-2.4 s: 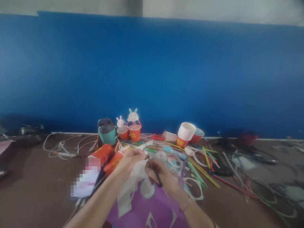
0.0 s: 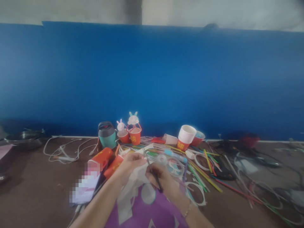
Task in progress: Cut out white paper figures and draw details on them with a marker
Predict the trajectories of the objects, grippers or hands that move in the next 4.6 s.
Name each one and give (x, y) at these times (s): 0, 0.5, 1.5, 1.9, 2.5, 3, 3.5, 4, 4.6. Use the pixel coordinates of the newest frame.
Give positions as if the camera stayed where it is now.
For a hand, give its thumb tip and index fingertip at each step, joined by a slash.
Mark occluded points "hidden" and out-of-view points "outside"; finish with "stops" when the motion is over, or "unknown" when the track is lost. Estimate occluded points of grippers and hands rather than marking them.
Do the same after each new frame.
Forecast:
black-handled scissors: (152, 171) (152, 171) (153, 172) (152, 173) (152, 172) (151, 173) (151, 172) (151, 171) (159, 165)
small white paper cutout: (144, 158) (145, 158) (145, 159) (144, 159) (143, 159) (143, 159) (143, 159) (147, 161) (152, 164)
right hand: (144, 173)/(148, 176) (144, 174)/(149, 177) (144, 174)/(148, 176) (143, 175)/(149, 178) (143, 176)/(149, 178) (144, 176)/(148, 179) (143, 176)/(148, 178) (145, 173)/(148, 176) (151, 164)/(153, 168)

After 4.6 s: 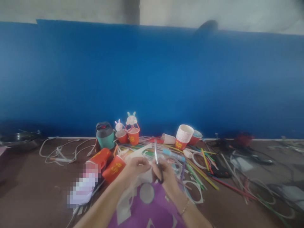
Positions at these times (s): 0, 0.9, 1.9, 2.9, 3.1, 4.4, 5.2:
black-handled scissors: (158, 164) (152, 169) stops
left hand: (151, 166)/(149, 168) (147, 157)/(145, 160) (149, 159)/(146, 165) (148, 159)/(146, 165) stops
right hand: (149, 163)/(152, 167) (143, 173)/(146, 172) (141, 171)/(146, 172) (141, 171)/(147, 175) (142, 171)/(148, 175) (143, 174)/(148, 173) (143, 174)/(147, 175)

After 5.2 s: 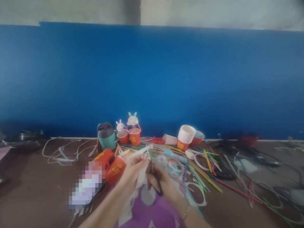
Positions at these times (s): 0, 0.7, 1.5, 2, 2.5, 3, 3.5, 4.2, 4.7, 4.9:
black-handled scissors: (153, 171) (153, 172) (152, 172) (152, 171) (152, 171) (158, 163) (155, 166) (154, 170) stops
right hand: (144, 175)/(148, 176) (145, 173)/(149, 177) (147, 178)/(149, 180) (149, 173)/(150, 180) (148, 180)/(150, 181) (150, 166)/(153, 167) (148, 171)/(151, 171) (147, 175)/(148, 175) stops

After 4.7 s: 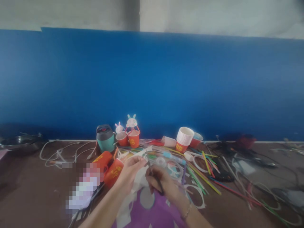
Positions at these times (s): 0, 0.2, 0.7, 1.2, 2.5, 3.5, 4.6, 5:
black-handled scissors: (152, 173) (153, 173) (157, 164) (161, 164) (161, 165) (152, 173) stops
small white paper cutout: (147, 161) (147, 162) (149, 163) (153, 166) (153, 165) (147, 161) stops
left hand: (147, 161)/(144, 164) (147, 161)/(145, 165) (151, 163)/(148, 168) (155, 166)/(154, 171) (154, 164)/(153, 170) (147, 159)/(144, 163) stops
right hand: (145, 177)/(148, 178) (145, 177)/(148, 178) (149, 167)/(150, 171) (151, 164)/(154, 173) (151, 166)/(154, 170) (145, 178)/(148, 179) (144, 177)/(148, 182) (144, 179)/(148, 181)

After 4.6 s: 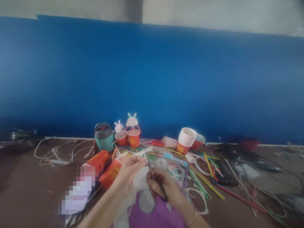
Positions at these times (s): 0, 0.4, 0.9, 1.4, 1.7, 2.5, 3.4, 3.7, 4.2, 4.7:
black-handled scissors: (153, 175) (153, 175) (153, 175) (153, 175) (153, 175) (162, 166) (160, 166) (162, 166) (161, 165) (156, 173)
small white paper cutout: (146, 161) (145, 161) (144, 162) (145, 162) (145, 163) (155, 167) (155, 166) (154, 166) (154, 168) (148, 160)
left hand: (147, 161)/(144, 162) (147, 161)/(144, 163) (147, 162)/(144, 166) (147, 163)/(144, 166) (147, 163)/(144, 167) (156, 168)/(153, 171) (155, 165)/(155, 171) (150, 168)/(153, 169) (155, 167)/(151, 173) (147, 159)/(147, 165)
right hand: (145, 179)/(148, 184) (145, 181)/(149, 184) (144, 183)/(149, 185) (145, 183)/(150, 186) (145, 184)/(150, 185) (153, 166)/(155, 172) (147, 166)/(153, 171) (151, 165)/(156, 173) (153, 165)/(157, 174) (146, 176)/(150, 177)

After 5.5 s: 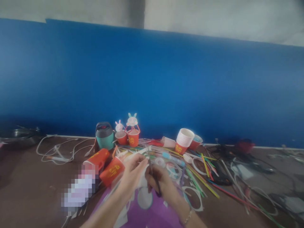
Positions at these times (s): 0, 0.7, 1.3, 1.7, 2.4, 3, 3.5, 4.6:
black-handled scissors: (152, 172) (152, 171) (152, 171) (162, 168) (162, 169) (160, 169) (158, 164) (149, 171)
small white paper cutout: (147, 159) (147, 159) (145, 159) (145, 168) (142, 167) (145, 167) (151, 165) (146, 162)
left hand: (147, 159)/(146, 165) (147, 158)/(145, 164) (146, 159)/(144, 163) (143, 170)/(143, 174) (138, 173)/(141, 172) (145, 169)/(143, 170) (151, 167)/(149, 170) (148, 161)/(144, 165)
right hand: (142, 177)/(147, 177) (142, 173)/(148, 178) (144, 174)/(148, 179) (157, 168)/(156, 169) (160, 169)/(160, 172) (154, 168)/(156, 170) (150, 167)/(152, 170) (140, 174)/(145, 175)

